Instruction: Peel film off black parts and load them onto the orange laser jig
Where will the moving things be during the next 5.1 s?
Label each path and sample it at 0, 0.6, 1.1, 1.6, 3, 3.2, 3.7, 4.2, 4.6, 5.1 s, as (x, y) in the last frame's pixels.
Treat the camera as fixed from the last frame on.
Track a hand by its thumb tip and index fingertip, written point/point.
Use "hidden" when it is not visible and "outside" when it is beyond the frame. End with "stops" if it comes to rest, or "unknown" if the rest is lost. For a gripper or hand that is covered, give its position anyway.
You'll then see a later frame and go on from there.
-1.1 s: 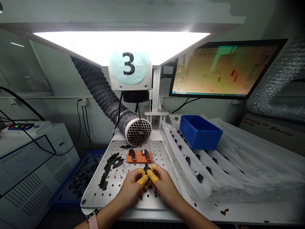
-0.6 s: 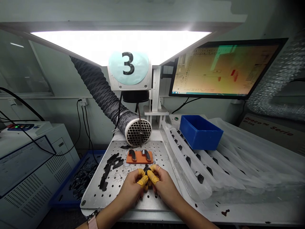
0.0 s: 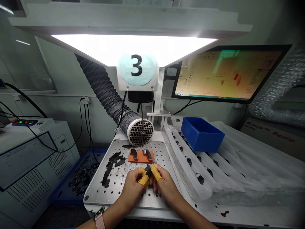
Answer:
black curved part: (148, 170) (149, 172) (143, 164) (146, 154) stops
black part with checkered marking: (148, 154) (148, 154) (146, 159) (145, 164) (146, 168) (146, 168) (147, 168) (148, 167) (144, 163) (151, 113)
left hand: (149, 176)/(147, 182) (147, 175)/(145, 180) (146, 171)/(146, 173) (149, 173)/(150, 174) (151, 174)/(151, 176) (151, 174)/(151, 176) (150, 174)/(151, 176) (149, 173)/(151, 177) (145, 174)/(145, 178) (118, 161)/(117, 164)
right hand: (152, 169)/(151, 176) (153, 155)/(151, 157) (149, 167)/(145, 166) (148, 150)/(150, 143) (153, 151)/(149, 146) (150, 152)/(147, 148) (150, 155)/(146, 149) (154, 153)/(150, 145) (143, 167)/(144, 168) (153, 114)/(151, 112)

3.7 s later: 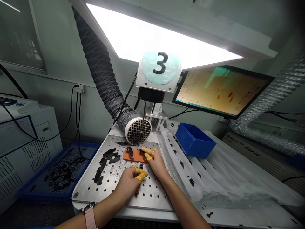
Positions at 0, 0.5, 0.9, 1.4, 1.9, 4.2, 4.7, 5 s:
black part with checkered marking: (141, 167) (143, 167) (139, 162) (163, 113) (170, 118) hidden hidden hidden
left hand: (147, 173)/(147, 176) (146, 173)/(147, 176) (142, 174)/(141, 177) (114, 158)/(111, 161) (111, 160)/(112, 164) unknown
right hand: (146, 154)/(143, 148) (151, 153)/(148, 145) (141, 166)/(141, 167) (184, 116)/(178, 113) (195, 121)/(194, 120) (237, 160)/(240, 160) (244, 164)/(247, 163) (250, 161)/(254, 161)

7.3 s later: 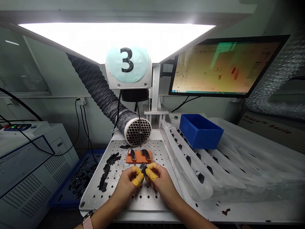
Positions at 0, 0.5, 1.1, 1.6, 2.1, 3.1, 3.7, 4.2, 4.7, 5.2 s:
black curved part: (143, 169) (143, 169) (143, 169) (143, 169) (143, 169) (148, 170) (147, 171) (146, 171) (146, 172) (137, 192)
black plastic piece: hidden hidden hidden hidden hidden hidden hidden hidden (111, 156) (135, 175)
right hand: (146, 169)/(147, 173) (146, 172)/(146, 174) (146, 172)/(146, 175) (147, 172)/(146, 174) (146, 172)/(146, 175) (150, 168)/(150, 172) (148, 167)/(149, 173) (147, 167)/(149, 172) (148, 167)/(149, 173) (139, 186)/(140, 189)

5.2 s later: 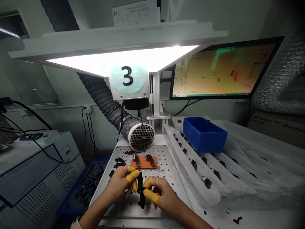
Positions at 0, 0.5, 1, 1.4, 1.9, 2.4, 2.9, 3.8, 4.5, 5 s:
black curved part: (142, 198) (144, 200) (144, 202) (144, 204) (145, 203) (147, 210) (144, 201) (144, 202) stops
black plastic piece: hidden hidden hidden hidden hidden (120, 164) (120, 164) (120, 164) (121, 162) (131, 177)
left hand: (140, 169)/(136, 182) (139, 165)/(138, 181) (145, 173)/(137, 181) (145, 195)/(139, 189) (140, 174)/(139, 181) (140, 174)/(136, 181) (90, 176)/(88, 181) unknown
right hand: (144, 192)/(145, 194) (144, 191)/(148, 194) (144, 193)/(146, 195) (144, 194)/(147, 197) (144, 192)/(147, 194) (145, 200)/(148, 201) (143, 194)/(148, 197) (143, 194)/(147, 197) (145, 194)/(147, 197) (142, 195)/(144, 198)

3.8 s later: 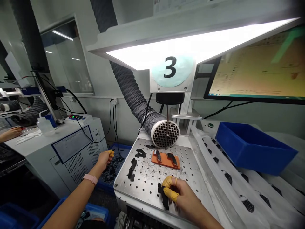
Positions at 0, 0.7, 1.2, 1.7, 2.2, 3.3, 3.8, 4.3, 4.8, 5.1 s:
black curved part: (164, 198) (165, 198) (165, 198) (165, 205) (165, 203) (166, 204) (166, 199) (166, 197) (172, 176) (170, 174)
black plastic piece: (140, 155) (142, 154) (155, 170) (165, 178) (166, 178) (165, 178) (148, 161) (141, 169) stops
right hand: (164, 190)/(168, 194) (166, 190)/(169, 194) (165, 190)/(167, 194) (164, 196)/(167, 199) (165, 193)/(168, 197) (166, 193)/(168, 196) (166, 190)/(170, 196) (166, 188)/(171, 194) (175, 172)/(176, 181) (176, 172)/(175, 179)

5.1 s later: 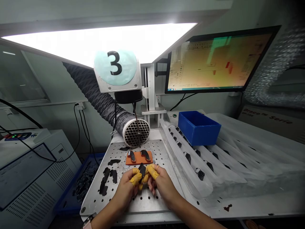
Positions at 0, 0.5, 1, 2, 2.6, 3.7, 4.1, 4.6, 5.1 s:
black curved part: (142, 170) (143, 170) (142, 170) (146, 170) (143, 175) (148, 168) (136, 172) (130, 150) (131, 154)
black part with laser marking: (132, 156) (132, 156) (132, 156) (132, 156) (134, 155) (138, 171) (140, 180) stops
left hand: (144, 173)/(142, 179) (144, 174)/(142, 180) (144, 174)/(142, 180) (139, 167)/(139, 176) (133, 155)/(131, 157) (138, 170)/(138, 176) (139, 175)/(136, 173) (133, 152)/(130, 144) (131, 155)/(128, 150)
right hand: (146, 167)/(146, 174) (143, 174)/(144, 175) (143, 174)/(144, 176) (148, 171)/(148, 171) (146, 175)/(146, 175) (152, 165)/(151, 167) (144, 179)/(140, 177) (146, 183)/(141, 179) (146, 183)/(140, 177)

